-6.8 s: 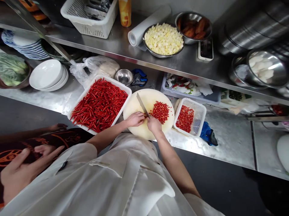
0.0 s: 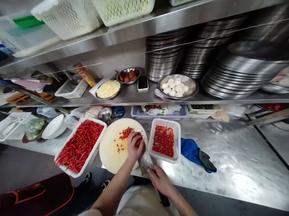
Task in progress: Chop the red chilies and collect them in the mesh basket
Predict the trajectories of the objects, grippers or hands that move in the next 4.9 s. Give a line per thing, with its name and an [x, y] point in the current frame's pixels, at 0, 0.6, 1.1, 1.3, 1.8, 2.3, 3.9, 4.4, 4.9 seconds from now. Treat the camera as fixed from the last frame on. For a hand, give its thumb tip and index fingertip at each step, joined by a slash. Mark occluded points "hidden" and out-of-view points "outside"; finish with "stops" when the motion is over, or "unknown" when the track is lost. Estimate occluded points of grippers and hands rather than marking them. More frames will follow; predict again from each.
steel cleaver with black handle: hidden [170, 149] [136, 141] [130, 142] [132, 141] hidden [135, 140] [130, 139] [126, 138]
pile of chopped red chili: [132, 137] [125, 136] [122, 136] [122, 137] [125, 136] [127, 136] [122, 140] stops
left hand: [141, 141]/[141, 138] [150, 146]/[149, 140] [127, 147]/[118, 135] [129, 142]/[123, 129] [130, 137]/[127, 131] [127, 138]/[127, 137] outside outside [114, 156]/[118, 155]

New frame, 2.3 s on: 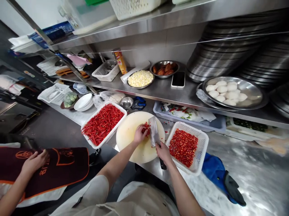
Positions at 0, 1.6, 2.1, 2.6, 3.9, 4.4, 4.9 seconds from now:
steel cleaver with black handle: hidden [153, 135] [149, 133] [145, 131] [131, 133] [152, 136] [152, 140]
pile of chopped red chili: [147, 129] [140, 131] [140, 131] [140, 131] [140, 131] [144, 132] [145, 133]
left hand: [146, 130]/[146, 129] outside [74, 183]/[77, 196] [132, 143]/[135, 143] [131, 145]/[134, 145] [143, 139]/[144, 124] [145, 136]/[147, 134]

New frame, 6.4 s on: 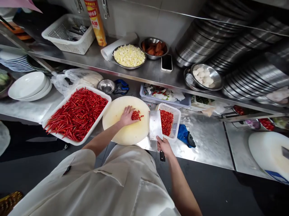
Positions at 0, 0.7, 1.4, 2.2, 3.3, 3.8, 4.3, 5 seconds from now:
steel cleaver with black handle: [156, 128] [148, 126] [173, 123] [140, 119] [141, 117] [141, 118] stops
pile of chopped red chili: [136, 115] [148, 111] [164, 119] hidden hidden hidden hidden hidden
left hand: [139, 121]/[136, 110] [150, 111]/[149, 109] [157, 118]/[158, 117] [101, 121]/[99, 111] [95, 103]/[93, 103] [127, 85]/[128, 93] [96, 115]/[93, 110] [88, 114]/[90, 108]
right hand: [155, 136]/[157, 141] [146, 130]/[146, 134] [172, 132]/[169, 135] [141, 128]/[141, 133] [141, 125]/[139, 126] [141, 125]/[139, 128] [142, 127]/[141, 131] [141, 126]/[142, 130]

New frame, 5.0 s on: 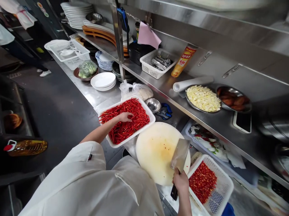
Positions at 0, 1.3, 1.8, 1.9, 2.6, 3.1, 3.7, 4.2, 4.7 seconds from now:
steel cleaver with black handle: [180, 158] [171, 165] [177, 165] [177, 165] [169, 179] [166, 162] [165, 162] [163, 176] [165, 169]
handful of whole red chilies: hidden [132, 108] [167, 145] [168, 147] [167, 149] [168, 150] [167, 149] [168, 149] [169, 150]
left hand: [131, 121]/[133, 116] [135, 112]/[135, 108] [167, 144]/[169, 141] [168, 146]/[169, 143] [162, 139]/[163, 132] [158, 139]/[160, 137] [158, 144]/[161, 142] [161, 145]/[162, 145] [191, 139]/[193, 137]
right hand: [174, 167]/[173, 171] [168, 179]/[169, 190] [175, 177]/[175, 182] [175, 178]/[175, 182] [187, 197]/[182, 193] [179, 170]/[178, 171] [179, 173]/[177, 175] [177, 195]/[173, 194] unknown

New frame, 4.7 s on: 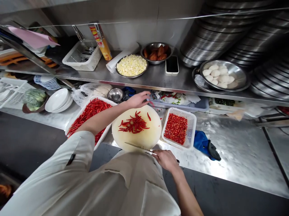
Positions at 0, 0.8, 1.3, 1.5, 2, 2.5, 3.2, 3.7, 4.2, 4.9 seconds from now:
steel cleaver with black handle: [140, 140] [139, 131] [140, 133] [139, 145] [141, 136] [158, 137] [157, 126] [154, 123] [150, 114] [152, 114]
left hand: [145, 106]/[148, 103] [134, 118]/[139, 117] [122, 117]/[127, 115] [118, 131]/[118, 128] [136, 121]/[139, 117] [139, 124]/[142, 116] [137, 126]/[141, 118] [146, 128]/[149, 122] [145, 129]/[148, 125] [143, 130]/[146, 125]

